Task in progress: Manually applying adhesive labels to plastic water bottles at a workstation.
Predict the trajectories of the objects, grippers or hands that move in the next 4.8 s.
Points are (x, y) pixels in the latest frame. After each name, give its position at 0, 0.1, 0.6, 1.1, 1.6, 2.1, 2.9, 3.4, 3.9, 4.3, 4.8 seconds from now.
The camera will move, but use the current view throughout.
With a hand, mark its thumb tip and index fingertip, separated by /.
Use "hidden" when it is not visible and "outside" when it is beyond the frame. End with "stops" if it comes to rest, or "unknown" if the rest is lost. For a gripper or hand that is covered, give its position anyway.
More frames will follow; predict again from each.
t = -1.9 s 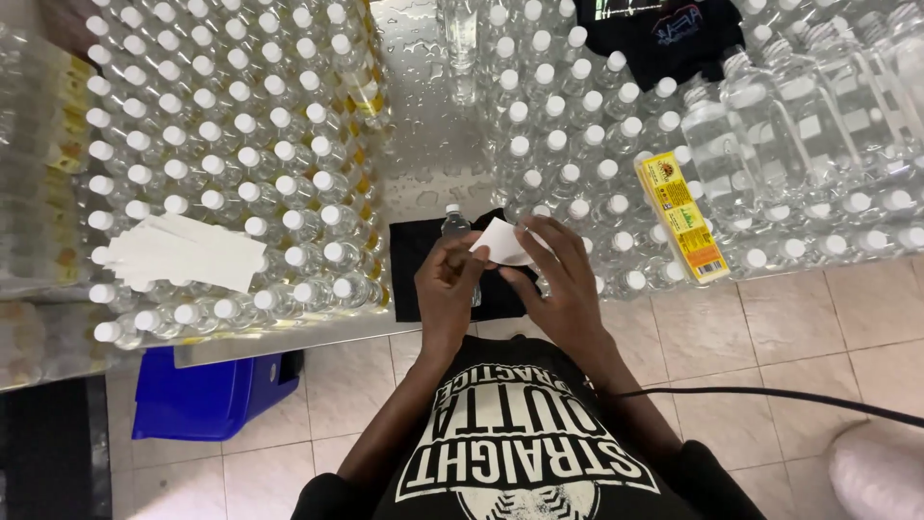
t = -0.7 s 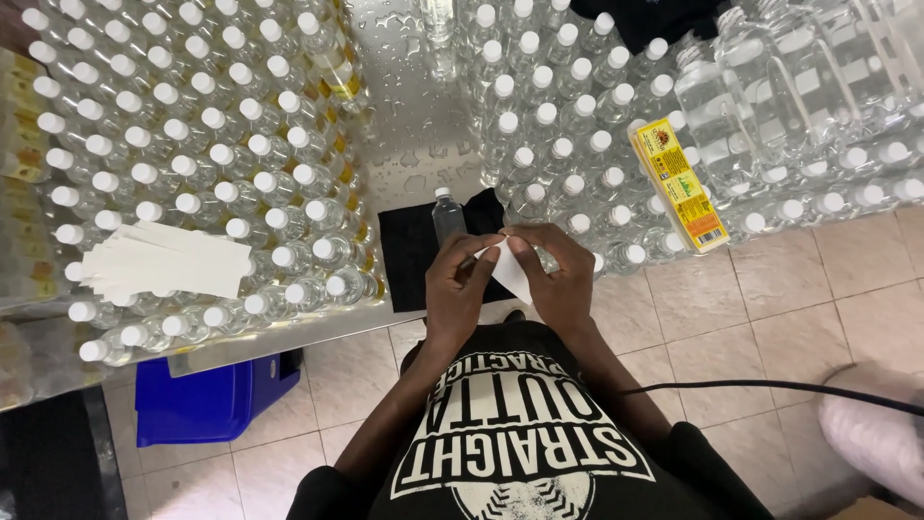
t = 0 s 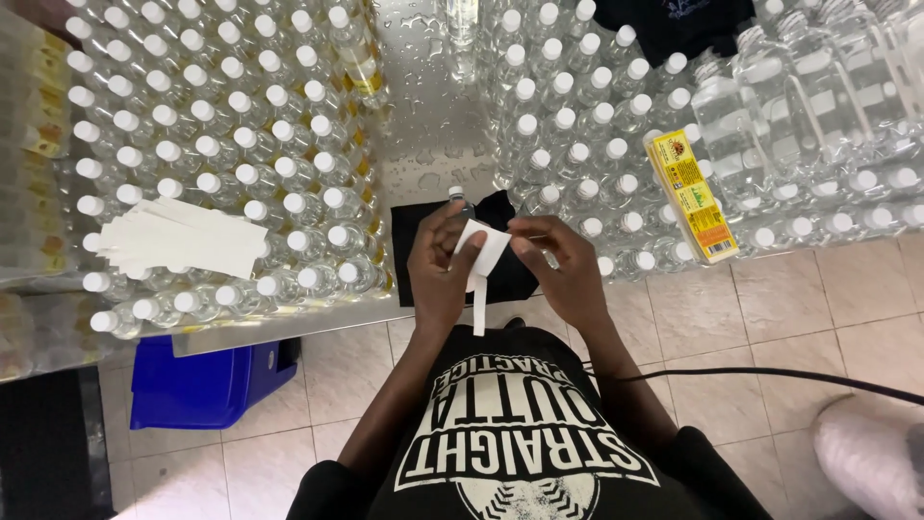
yellow adhesive label with white back: (484, 253) (485, 256) (487, 239) (477, 265) (472, 219) (498, 219) (499, 247) (495, 247) (481, 238) (569, 206) (528, 222)
white backing paper strip: hidden hidden hidden (448, 244) (314, 240) (203, 242) (203, 242) (203, 242) (203, 242) hidden hidden
white backing paper strip: hidden hidden hidden hidden hidden hidden hidden hidden (369, 218) (214, 240) (206, 244)
left hand: (479, 234)/(458, 202) (485, 240)/(465, 207) (489, 264)/(483, 220) (420, 229)/(450, 212) (225, 243)/(244, 213) (125, 224)/(38, 242) (489, 231)/(498, 219) (478, 225)/(493, 225) (307, 198)/(324, 200) (124, 204)/(136, 203) (117, 272)/(95, 231)
right hand: (515, 241)/(511, 224) (511, 244)/(506, 235) (503, 244)/(503, 231) (491, 246)/(482, 237) (545, 218)/(541, 204) (527, 223)/(522, 200) (524, 247)/(502, 226) (518, 247)/(491, 227) (549, 227)/(540, 210) (602, 218)/(598, 195) (575, 219)/(575, 204)

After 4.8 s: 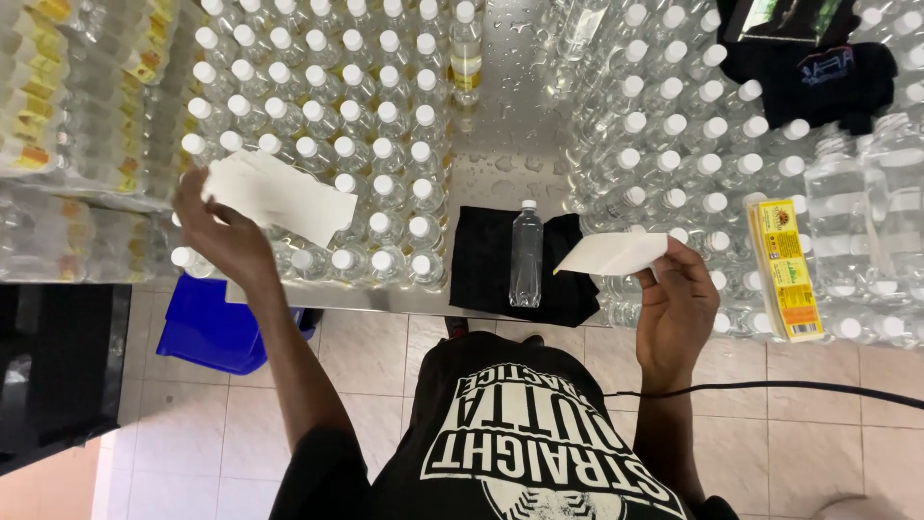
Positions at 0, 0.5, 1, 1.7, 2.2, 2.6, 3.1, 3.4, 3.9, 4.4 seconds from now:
clear plastic water bottle with white cap: (527, 256) (527, 256) (527, 256) (527, 256) (527, 256) (527, 256) (527, 256) (527, 256) (544, 239) (539, 232)
yellow adhesive label with white back: (614, 254) (585, 238) (553, 261) (529, 278) (527, 279) (527, 279) (526, 282) (525, 283) (536, 271) (573, 250)
left hand: (210, 212)/(203, 169) (579, 274)/(572, 240) (521, 255)/(512, 253) (502, 269)/(492, 278) (499, 271)/(488, 280) (498, 272)/(486, 282) (498, 274)/(486, 284) (500, 276)/(490, 285) (505, 267)/(487, 269) (526, 194)/(463, 199)
right hand: (664, 263)/(669, 248) (600, 265)/(598, 238) (566, 282)/(559, 278) (554, 280)/(552, 282) (552, 281)/(551, 282) (551, 282)/(551, 282) (548, 284)/(549, 283) (543, 284)/(547, 283) (538, 282)/(561, 269) (581, 286)/(635, 249)

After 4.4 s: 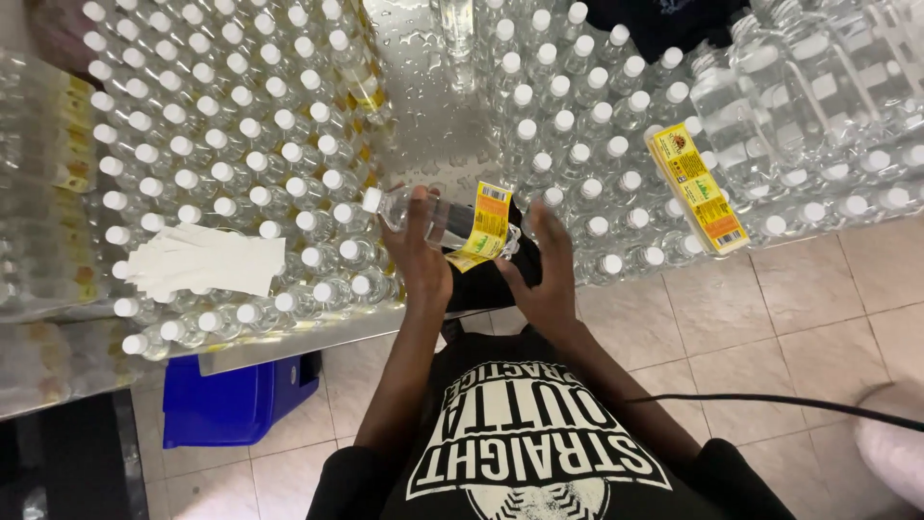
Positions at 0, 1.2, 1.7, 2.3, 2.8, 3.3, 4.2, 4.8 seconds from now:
clear plastic water bottle with white cap: (440, 221) (541, 202) (473, 221) (384, 121) (369, 118) (365, 104) stops
clear plastic water bottle with white cap: hidden hidden hidden hidden hidden hidden (454, 213) (469, 253)
yellow adhesive label with white back: (487, 228) (472, 207) (460, 246) (386, 147) (381, 135) (377, 124) stops
left hand: (418, 189)/(376, 211) (493, 262)/(474, 225) (485, 254)/(463, 216) (338, 311)/(352, 285) unknown
right hand: (499, 259)/(533, 211) (508, 228)/(547, 200) (467, 256)/(494, 211) (381, 143)/(410, 110) (375, 135)/(392, 106) (390, 123)/(414, 89) (445, 173)/(463, 144) (460, 227)/(482, 202)

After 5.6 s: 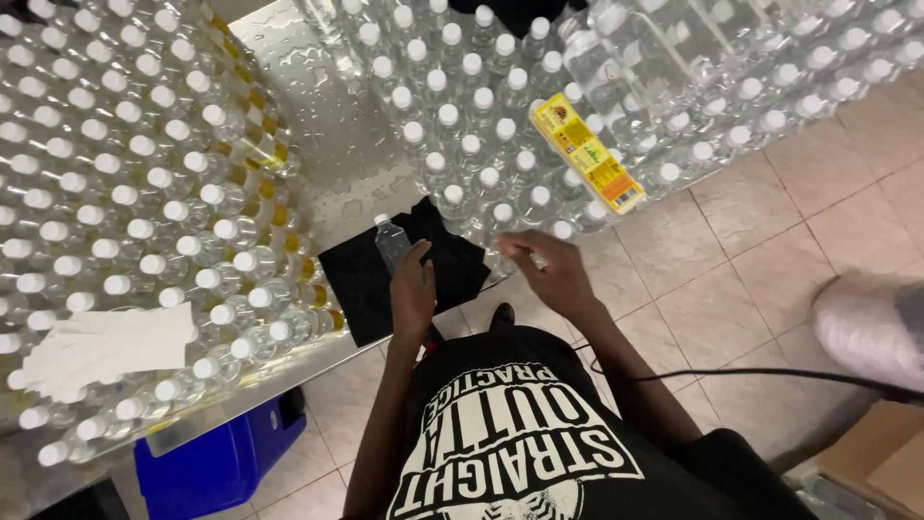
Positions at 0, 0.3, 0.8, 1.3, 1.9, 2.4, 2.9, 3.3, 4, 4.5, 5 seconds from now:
yellow adhesive label with white back: (585, 153) (585, 153) (598, 159) (545, 308) (386, 291) (430, 296) (401, 276) (429, 308) (391, 297) (373, 277) (366, 249)
white backing paper strip: hidden hidden hidden hidden hidden hidden hidden hidden hidden (171, 309) (130, 349)
left hand: (427, 262)/(427, 244) (442, 266)/(445, 247) (480, 285)/(488, 269) (502, 300)/(498, 268) (384, 301)/(374, 286) (405, 289)/(410, 281) (345, 268)/(341, 262) (413, 280)/(408, 263) (372, 286)/(406, 268) (90, 330)/(122, 330) (216, 310)/(213, 291)
right hand: (510, 250)/(498, 237) (612, 225)/(603, 191) (634, 216)/(623, 212) (546, 271)/(562, 216) (382, 311)/(378, 276) (428, 271)/(426, 265) (472, 294)/(468, 284) (437, 277)/(436, 268) (401, 295)/(395, 284) (442, 265)/(439, 255) (429, 271)/(413, 264)

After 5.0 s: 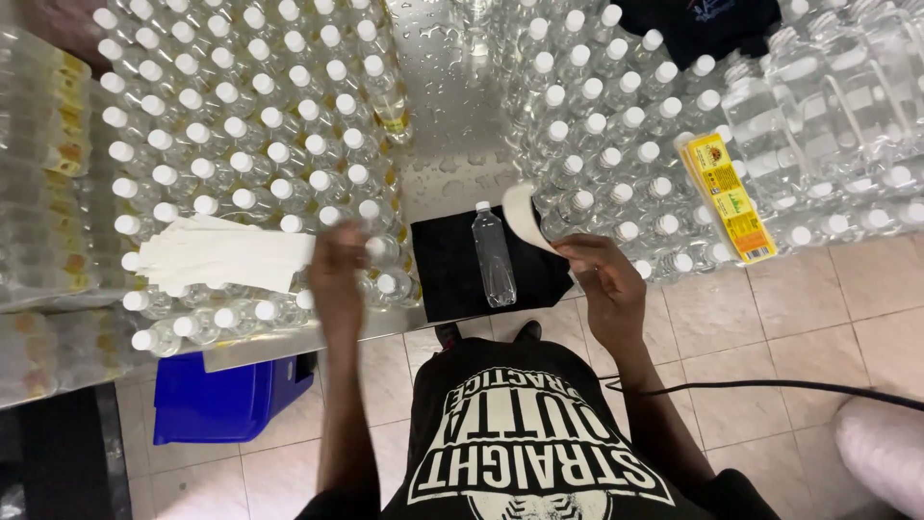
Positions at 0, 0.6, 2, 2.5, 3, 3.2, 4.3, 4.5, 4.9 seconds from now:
clear plastic water bottle with white cap: (494, 256) (494, 256) (494, 256) (494, 256) (493, 236) (487, 236) (506, 251) (508, 257) (575, 258)
yellow adhesive label with white back: (525, 220) (515, 249) (498, 274) (497, 276) (510, 265) (527, 264) (557, 285) (562, 292) (517, 271)
left hand: (345, 240)/(343, 221) (497, 254)/(489, 253) (483, 275)/(478, 285) (483, 278)/(477, 284) (472, 268)/(470, 277) (443, 248)/(434, 235) (518, 234)/(471, 208) (517, 239)/(471, 208) (608, 286)/(567, 203)
right hand: (572, 258)/(559, 247) (581, 273)/(579, 248) (512, 272)/(516, 271) (507, 277)/(512, 276) (500, 275)/(519, 260) (515, 291)/(531, 251) (510, 284)/(525, 220) (534, 297)/(531, 239) (544, 275)/(570, 228)

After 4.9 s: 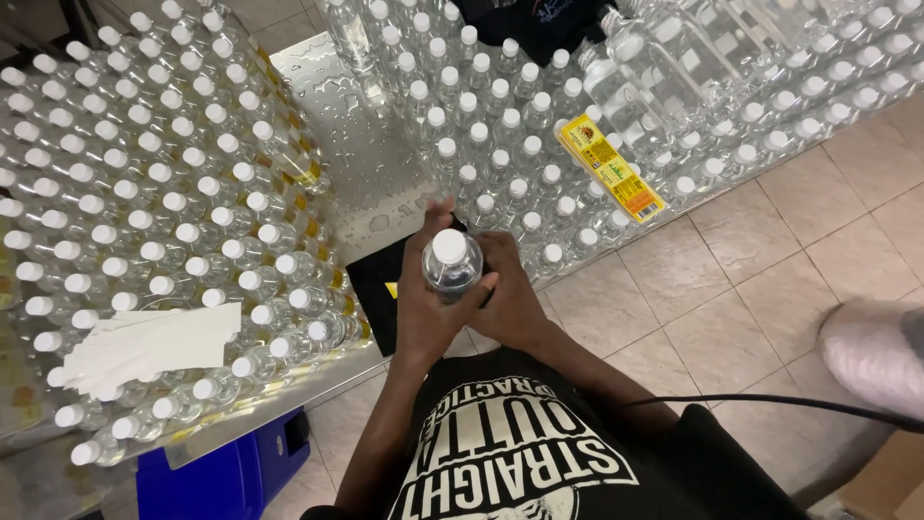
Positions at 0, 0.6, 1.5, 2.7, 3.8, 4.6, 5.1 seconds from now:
clear plastic water bottle with white cap: (452, 263) (505, 253) (428, 286) (308, 184) (302, 167) stops
yellow adhesive label with white back: (393, 289) (449, 250) (425, 326) (322, 203) (322, 181) stops
left hand: (497, 280)/(439, 216) (482, 274)/(440, 245) (455, 307)/(431, 278) (434, 340)/(427, 315) (425, 275)/(407, 216) (535, 256)/(503, 177) (354, 58)/(308, 39)
right hand: (451, 286)/(465, 237) (453, 275)/(495, 228) (421, 325)/(422, 254) (318, 203)/(318, 167) (465, 286)/(428, 268) (553, 243)/(490, 237) (569, 258)/(544, 253)

